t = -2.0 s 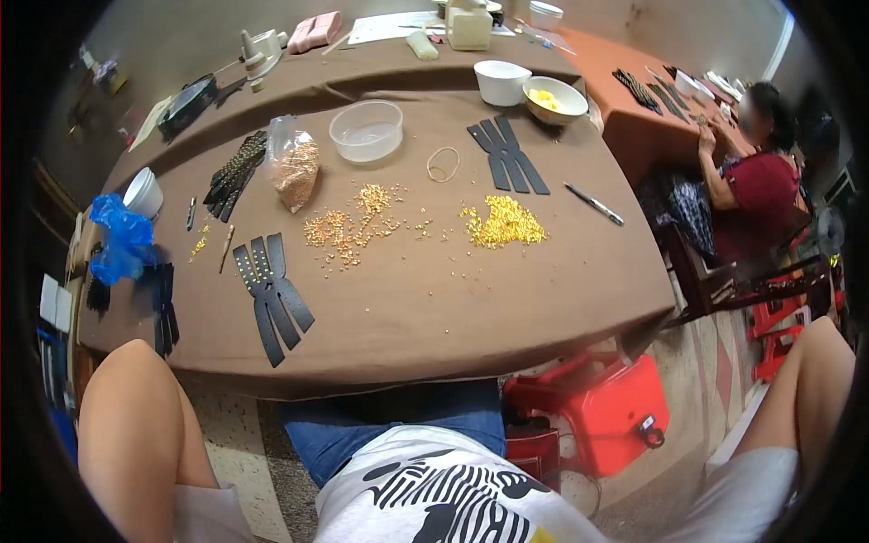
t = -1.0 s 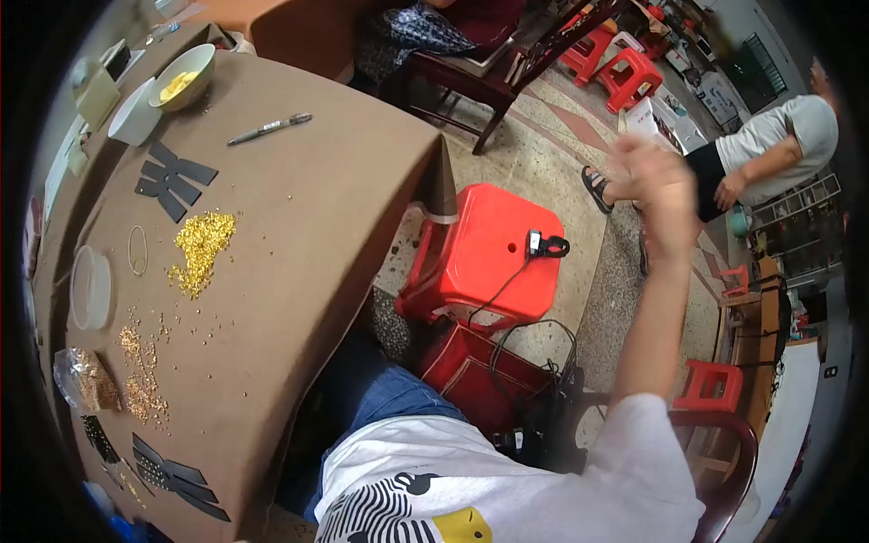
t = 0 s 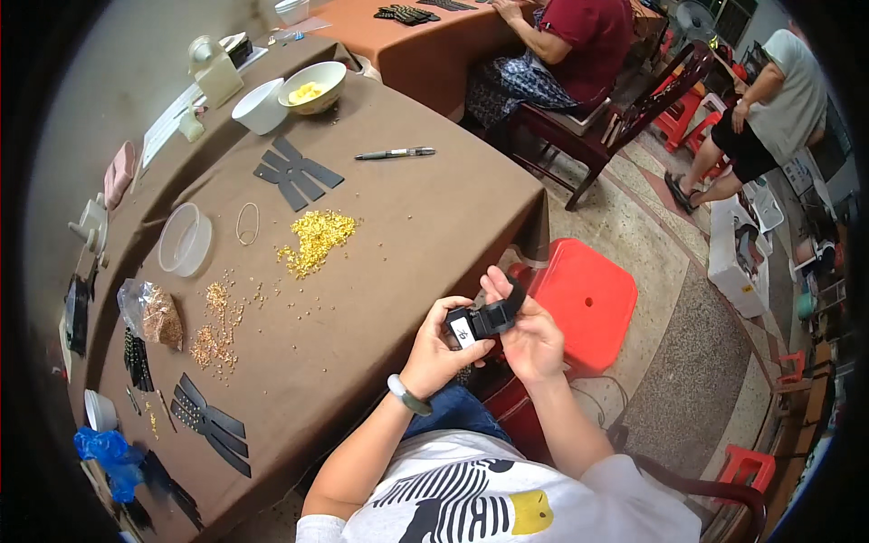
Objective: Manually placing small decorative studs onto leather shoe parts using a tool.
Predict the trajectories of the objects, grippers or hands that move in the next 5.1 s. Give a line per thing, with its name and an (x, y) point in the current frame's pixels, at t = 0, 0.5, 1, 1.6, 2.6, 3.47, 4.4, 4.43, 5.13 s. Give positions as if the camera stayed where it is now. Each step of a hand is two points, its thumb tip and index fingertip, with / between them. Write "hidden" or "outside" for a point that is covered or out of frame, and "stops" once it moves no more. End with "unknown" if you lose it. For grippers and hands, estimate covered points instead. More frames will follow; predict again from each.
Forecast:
black wrist camera with strap: (475, 323) (482, 319) (505, 347) (506, 371) hidden hidden hidden hidden hidden
black wrist camera with strap: hidden hidden hidden hidden hidden hidden (448, 513) (453, 512) outside
left hand: (492, 345)/(471, 302) (496, 345)/(475, 298) (515, 367)/(500, 329) (509, 393)/(506, 351) (328, 487)/(325, 478) (390, 519)/(384, 513) (529, 517)/(528, 523) (534, 518)/(535, 524) outside
right hand: (515, 322)/(503, 278) (491, 273)/(532, 212) (548, 212)/(538, 200) (493, 246)/(488, 243) (549, 488)/(548, 480) (531, 489)/(531, 484) (485, 405)/(469, 400) (484, 406)/(468, 401) (490, 396)/(468, 399)

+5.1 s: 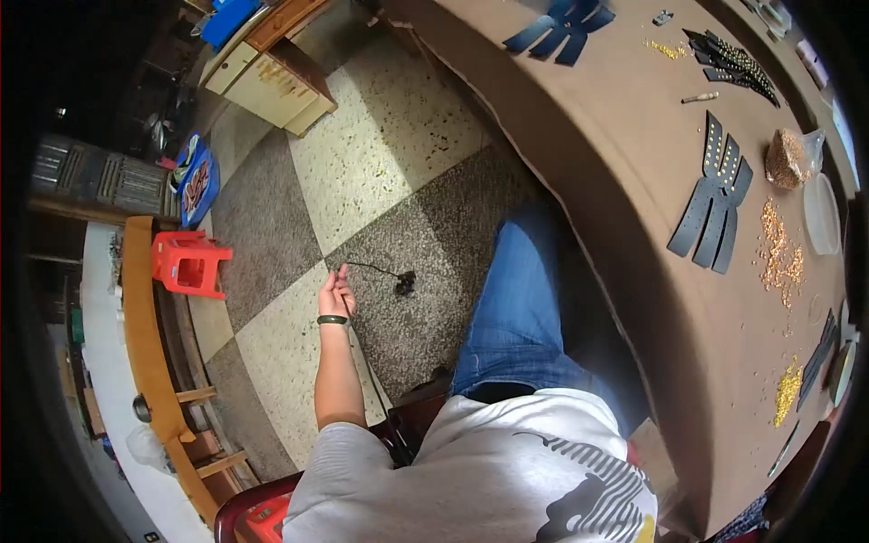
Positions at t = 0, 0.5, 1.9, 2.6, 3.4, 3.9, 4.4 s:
black wrist camera with strap: (405, 282) (423, 155) (719, 231) (718, 239) (683, 280) (701, 252) (710, 272)
left hand: (330, 270)/(339, 266) (290, 283)/(315, 265) (683, 221)/(691, 213) (498, 214)/(523, 181) (644, 264)/(661, 259) (697, 312)/(715, 272) (688, 169)/(729, 145)
right hand: (600, 477)/(603, 454) (629, 391)/(620, 362) (763, 280)/(734, 244) (711, 272)/(720, 258) (650, 327)/(682, 307) (662, 314)/(683, 292) (690, 296)/(740, 260)

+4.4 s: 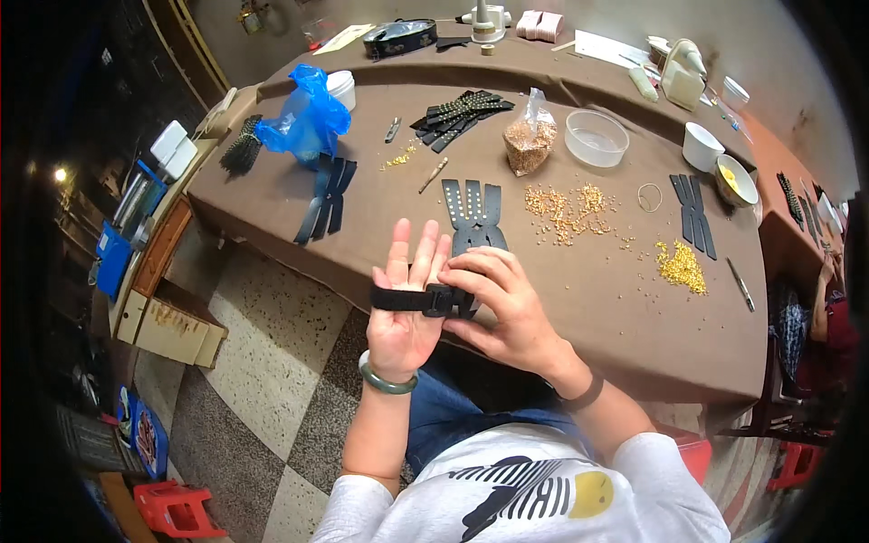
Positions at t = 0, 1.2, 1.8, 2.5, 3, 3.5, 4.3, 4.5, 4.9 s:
black wrist camera with strap: (445, 300) (450, 320) (441, 340) (467, 428) (469, 439) (461, 430) (449, 342) (452, 342) hidden
left hand: (374, 268)/(407, 221) (431, 190)/(400, 171) (460, 191)/(452, 163) (568, 490)/(583, 488) (541, 506)/(564, 509) (579, 398)/(586, 394) (499, 187)/(502, 175) (523, 212)/(529, 207) (549, 382)/(543, 374)
right hand: (457, 321)/(451, 278) (453, 345)/(444, 308) (449, 353)/(433, 304) (485, 390)/(455, 377) (463, 365)/(464, 356) (464, 415)/(464, 406) (447, 363)/(442, 343) (447, 356)/(446, 345) (556, 316)/(554, 317)

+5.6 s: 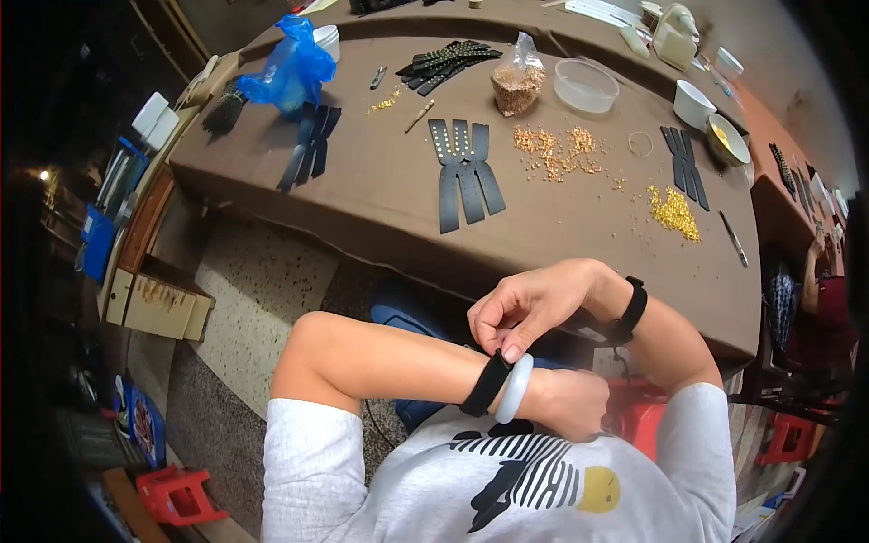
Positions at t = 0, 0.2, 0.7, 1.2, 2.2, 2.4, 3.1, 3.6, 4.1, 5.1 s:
partly studded black leather piece: (463, 166) (463, 166) (463, 166) (463, 166) (463, 166) (463, 166) (463, 166) (463, 166) (468, 161) (471, 186)
left hand: (564, 425)/(561, 412) (575, 428)/(569, 422) (586, 431)/(581, 420) (582, 408)/(575, 399) (583, 410)/(581, 397) (598, 378)/(596, 374) (585, 81)/(586, 68) (551, 99)/(546, 81) (496, 242)/(507, 197) (434, 143)/(412, 123)
right hand: (502, 361)/(499, 357) (496, 348)/(496, 353) (498, 365)/(480, 375) (513, 370)/(503, 356) (527, 299)/(528, 306) (532, 305)/(531, 302) (572, 273)/(569, 223) (531, 278)/(525, 263) (740, 274)/(739, 267) (749, 286)/(750, 283)

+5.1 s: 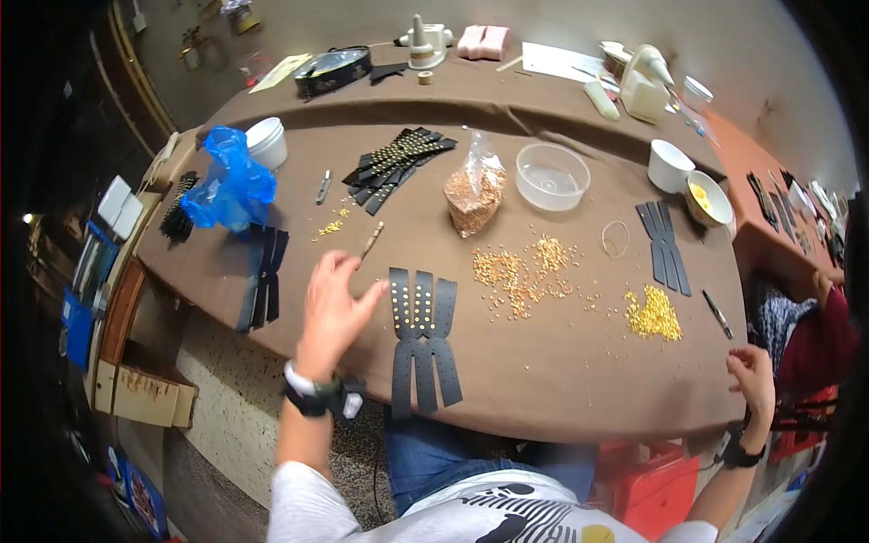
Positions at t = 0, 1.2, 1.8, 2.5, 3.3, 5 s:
stack of studded black leather pieces: (396, 166) (348, 83) (430, 306) (411, 304) (409, 316) (409, 316)
clear bag of copper studs: (474, 191) (474, 191) (474, 191) (474, 191) (467, 188) (609, 328)
left hand: (381, 287)/(355, 263) (285, 122)/(294, 97) (358, 355)/(362, 310) (394, 343)/(398, 268) (459, 169)/(455, 171) (538, 387)/(550, 321)
right hand: (732, 362)/(734, 354) (676, 375)/(683, 346) (563, 409)/(568, 351) (552, 312)/(552, 256) (537, 366)/(543, 306) (643, 331)/(636, 314)

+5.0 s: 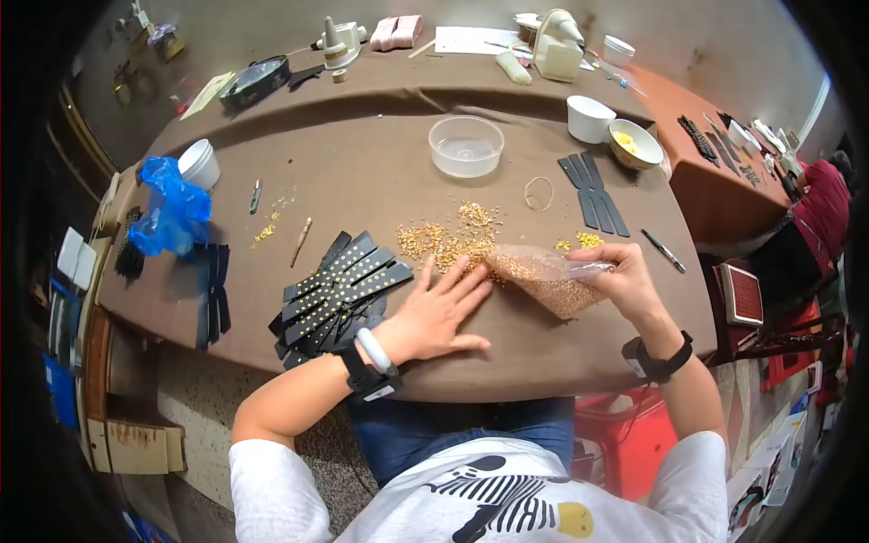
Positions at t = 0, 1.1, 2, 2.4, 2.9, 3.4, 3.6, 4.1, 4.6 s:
clear bag of copper studs: (546, 277) (443, 187) (355, 147) (382, 145) (384, 158) stops
gray pen tool: (663, 250) (663, 250) (657, 287) (593, 324) (569, 307) (575, 316) (574, 317) (576, 321) (573, 328)
pile of loose copper studs: (448, 242) (448, 242) (448, 242) (448, 242) (463, 247) (468, 258) stops
left hand: (487, 347)/(488, 281) (418, 112)/(424, 108) (358, 121)/(352, 117) (387, 161)/(380, 133) (492, 341)/(491, 268) (500, 398)/(493, 316) (523, 427)/(505, 351) (523, 386)/(491, 308) (358, 299)/(349, 272)
right hand: (582, 275)/(571, 259) (631, 240)/(632, 225) (667, 319)/(665, 287) (618, 307)/(617, 314) (579, 306)/(570, 293) (568, 310)/(569, 307) (562, 314)/(564, 305) (562, 318)/(557, 305) (544, 328)/(549, 314)

